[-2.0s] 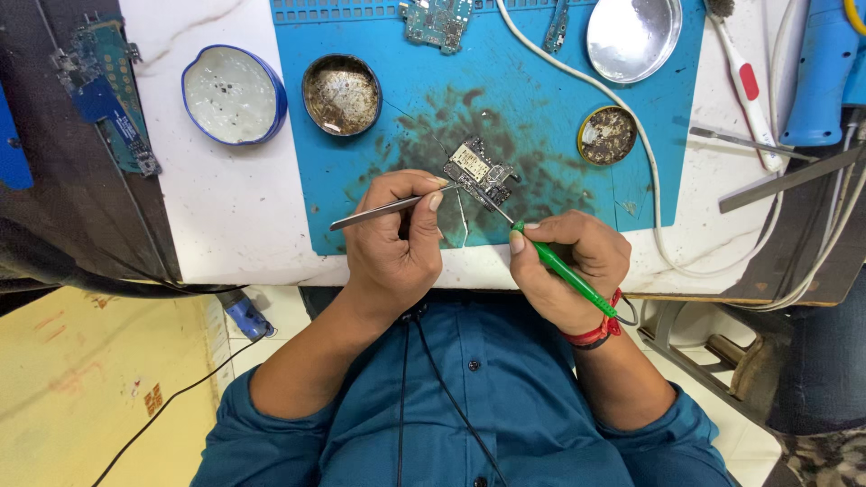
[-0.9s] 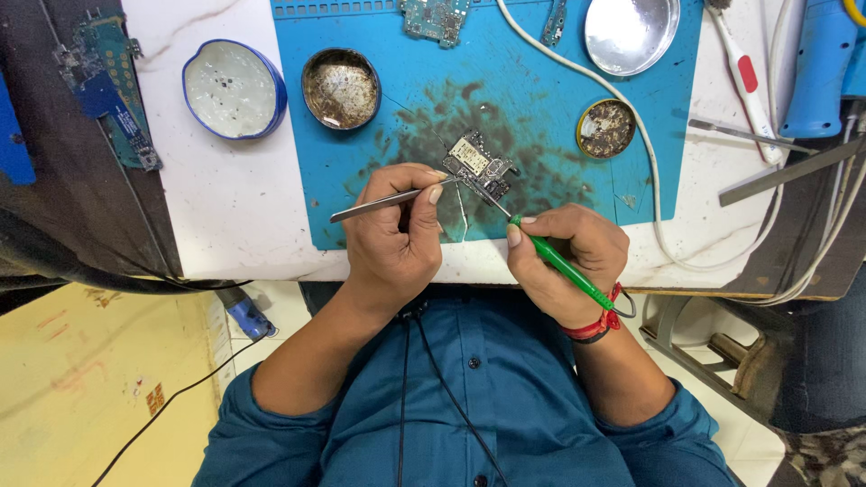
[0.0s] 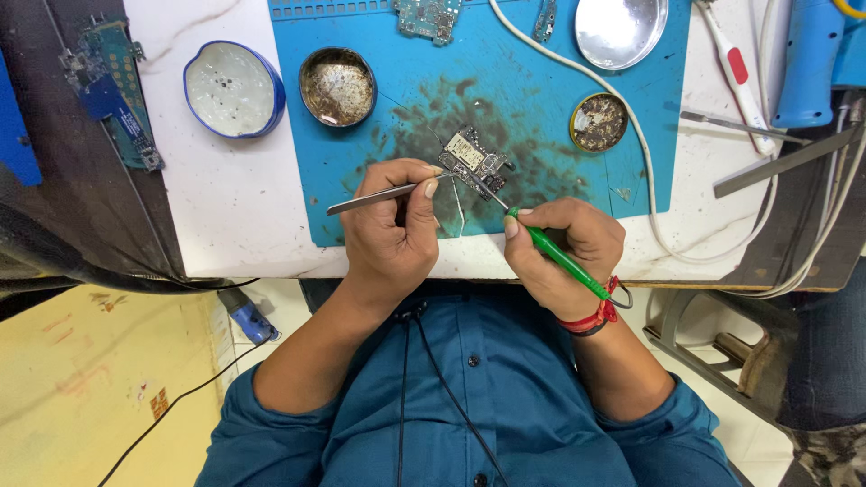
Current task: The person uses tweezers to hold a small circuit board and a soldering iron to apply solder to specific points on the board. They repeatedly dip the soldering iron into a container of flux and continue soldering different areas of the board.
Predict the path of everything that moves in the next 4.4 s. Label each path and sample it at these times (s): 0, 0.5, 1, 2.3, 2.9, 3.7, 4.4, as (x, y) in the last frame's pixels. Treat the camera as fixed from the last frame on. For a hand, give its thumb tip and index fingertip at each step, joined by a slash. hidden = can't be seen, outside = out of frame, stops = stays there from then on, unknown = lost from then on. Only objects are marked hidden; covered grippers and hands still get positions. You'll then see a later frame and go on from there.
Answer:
metal tweezers: (388, 193) (392, 188) (374, 194) (383, 182) (676, 195) outside (559, 164)
green soldering iron: (540, 239) (564, 240) (755, 181) (820, 165) outside (772, 295) (586, 335)
flat metal file: (794, 160) (794, 160) (794, 160) hidden hidden hidden (584, 234)
thin metal blade tool: (746, 129) (746, 129) (746, 129) (781, 173) outside outside outside
left hand: (431, 181)/(425, 175) (434, 177)/(431, 171) (414, 186)/(407, 174) (427, 178)/(424, 165) (689, 213)/(681, 183) (808, 54)/(799, 43) (582, 213)/(591, 219)
right hand: (511, 219)/(527, 217) (534, 214)/(550, 206) (726, 204)/(742, 154) (780, 153)/(792, 161) outside unknown

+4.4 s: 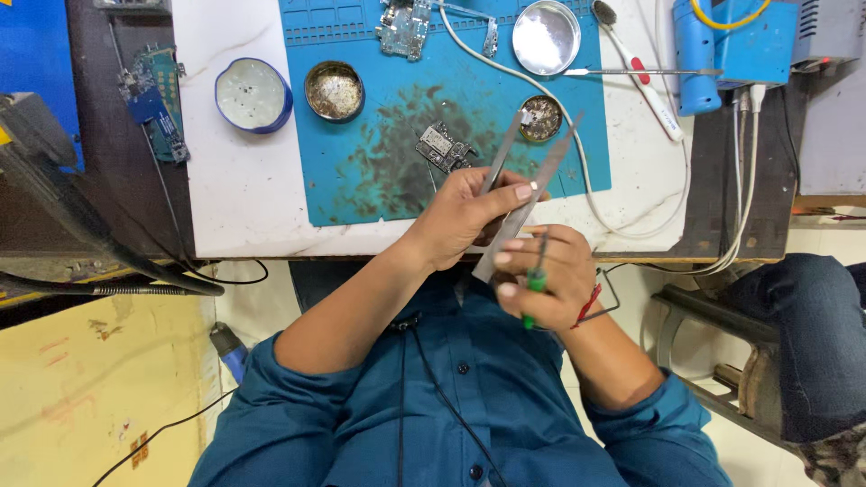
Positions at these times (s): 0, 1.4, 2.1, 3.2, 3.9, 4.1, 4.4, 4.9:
metal tweezers: (501, 156) (335, 15) (321, 183) (365, 242) (462, 230) (462, 230) (455, 229) (454, 229)
green soldering iron: (536, 280) (610, 222) (589, 209) (610, 221) (588, 250) (598, 243) (629, 242) (628, 213)
flat metal file: (525, 203) (551, 140) (509, 185) (571, 163) stops
left hand: (523, 190)/(534, 201) (349, 43)/(330, 43) (340, 184)/(359, 193) (381, 243)/(378, 225) (488, 221)/(490, 207) stops
right hand: (502, 276)/(511, 284) (567, 209)/(604, 208) (572, 201)/(570, 199) (579, 223)/(613, 191) (589, 246)/(589, 234) (597, 237)/(602, 220) (607, 215)/(608, 218) (608, 232)/(597, 217)

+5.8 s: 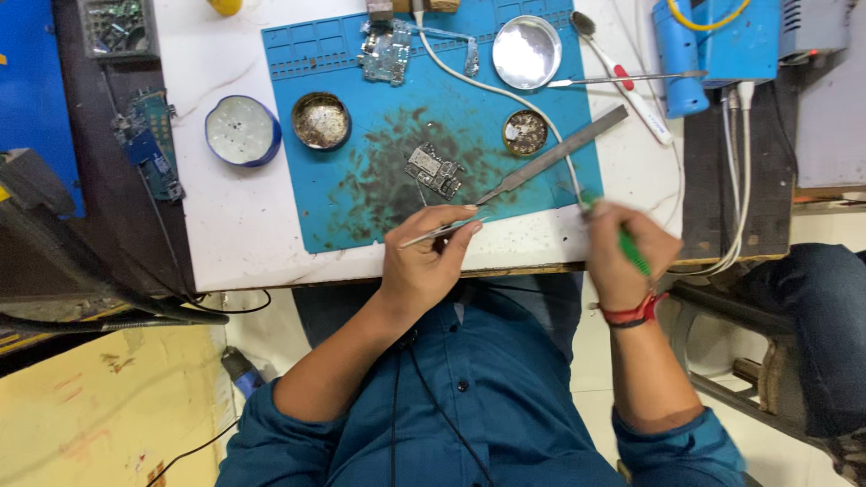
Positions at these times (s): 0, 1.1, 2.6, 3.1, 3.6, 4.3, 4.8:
metal tweezers: (444, 230) (378, 210) stops
green soldering iron: (609, 230) (501, 246) (505, 239) stops
left hand: (474, 225)/(470, 211) (410, 199)/(408, 186) (405, 190)/(405, 180) stops
right hand: (598, 207)/(592, 210) (482, 231)/(491, 227) stops

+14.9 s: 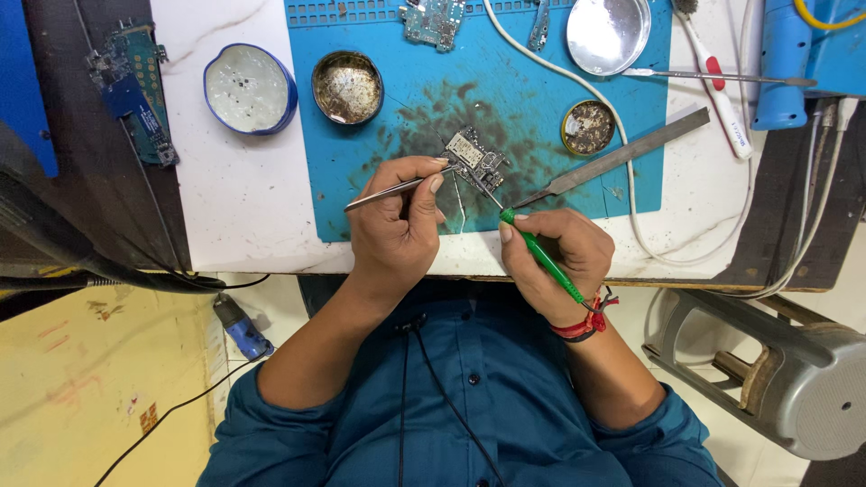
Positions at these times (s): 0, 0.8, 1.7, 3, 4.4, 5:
green soldering iron: (529, 241) (526, 241) (536, 241) (529, 239) (531, 240) (656, 245)
right hand: (509, 225)/(521, 220) (506, 228)/(518, 223) (518, 226)/(528, 220) (508, 227)/(518, 221) (514, 228)/(522, 224) (639, 222)/(647, 227)

